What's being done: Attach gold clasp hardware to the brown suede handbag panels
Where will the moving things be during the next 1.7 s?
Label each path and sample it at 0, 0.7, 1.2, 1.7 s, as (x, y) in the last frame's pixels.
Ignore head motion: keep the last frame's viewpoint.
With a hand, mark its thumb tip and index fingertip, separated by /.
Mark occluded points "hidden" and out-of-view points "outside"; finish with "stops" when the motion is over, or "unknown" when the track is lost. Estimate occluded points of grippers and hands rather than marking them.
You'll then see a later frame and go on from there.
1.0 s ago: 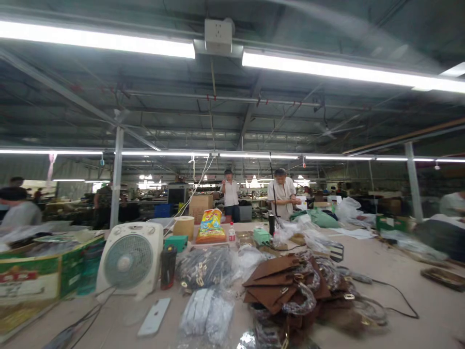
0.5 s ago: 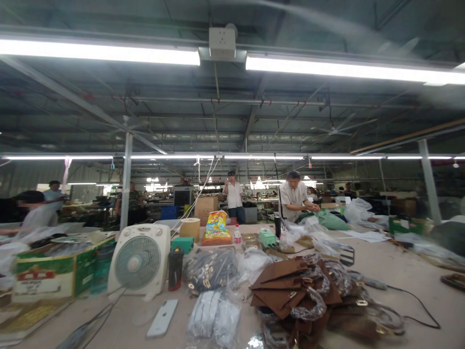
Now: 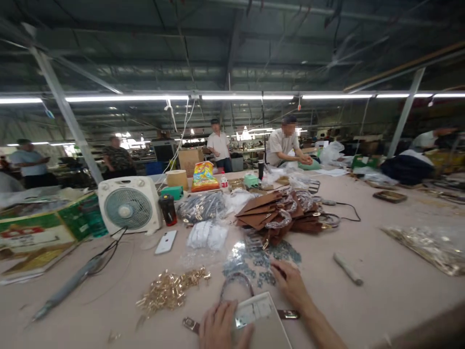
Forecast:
right hand: (272, 267)/(268, 266) (283, 256)/(288, 245) (267, 255)/(270, 246) (256, 268)/(255, 254)

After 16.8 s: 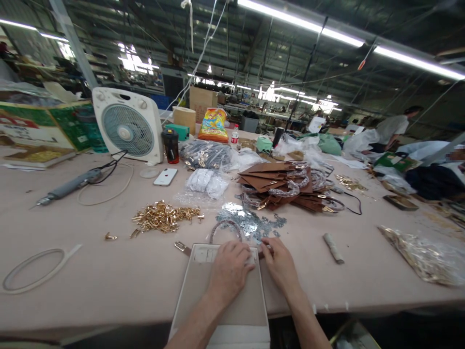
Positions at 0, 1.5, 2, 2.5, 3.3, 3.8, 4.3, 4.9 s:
small silver backing plate: hidden (272, 232) (272, 233) (272, 233) (254, 254) (250, 255) stops
right hand: (261, 244)/(258, 242) (272, 237)/(272, 232) (276, 237)/(273, 232) (275, 237)/(273, 232) (259, 253)/(256, 251) (252, 256)/(248, 253) (263, 246)/(261, 241) (255, 231)/(253, 229)

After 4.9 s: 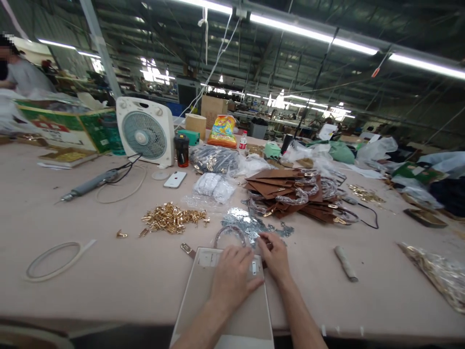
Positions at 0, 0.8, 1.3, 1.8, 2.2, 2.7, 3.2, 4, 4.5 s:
small silver backing plate: hidden hidden (272, 229) (282, 227) (280, 227) (235, 236) (213, 251) (205, 263) (203, 265)
left hand: (261, 283)/(257, 257) (262, 283)/(257, 256) (249, 278)/(247, 247) (206, 275)/(208, 257) (206, 275)/(207, 263) (206, 277)/(206, 265) (204, 272)/(205, 266) (207, 282)/(208, 260) (207, 276)/(208, 255)
right hand: (260, 239)/(258, 237) (260, 238)/(258, 233) (269, 235)/(269, 234) (280, 234)/(282, 230) (278, 234)/(283, 232) (233, 242)/(234, 241) (213, 248)/(214, 251) (205, 260)/(201, 262) (209, 262)/(207, 250)

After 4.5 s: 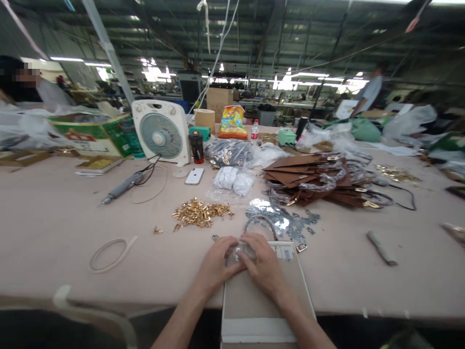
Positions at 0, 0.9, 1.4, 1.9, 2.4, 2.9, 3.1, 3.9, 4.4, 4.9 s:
grey cylindrical hand tool: (381, 248) (369, 246) (327, 239) (298, 237) (294, 240) (307, 248) (312, 257) (303, 247) (299, 246) (316, 255)
left hand: (244, 263)/(241, 244) (287, 287)/(294, 265) (296, 280)/(293, 257) (295, 276)/(292, 258) (293, 277)/(290, 262) (298, 272)/(287, 245) (297, 273)/(287, 246) (298, 277)/(285, 244) (298, 276)/(285, 244) (273, 260)/(267, 238)
right hand: (245, 250)/(241, 240) (362, 240)/(369, 235) (337, 225)/(322, 226) (303, 215)/(300, 225) (295, 221)/(294, 233) (317, 236)/(312, 245) (328, 242)/(321, 255) (311, 225)/(305, 239) (300, 224)/(300, 241) (326, 233)/(324, 245)

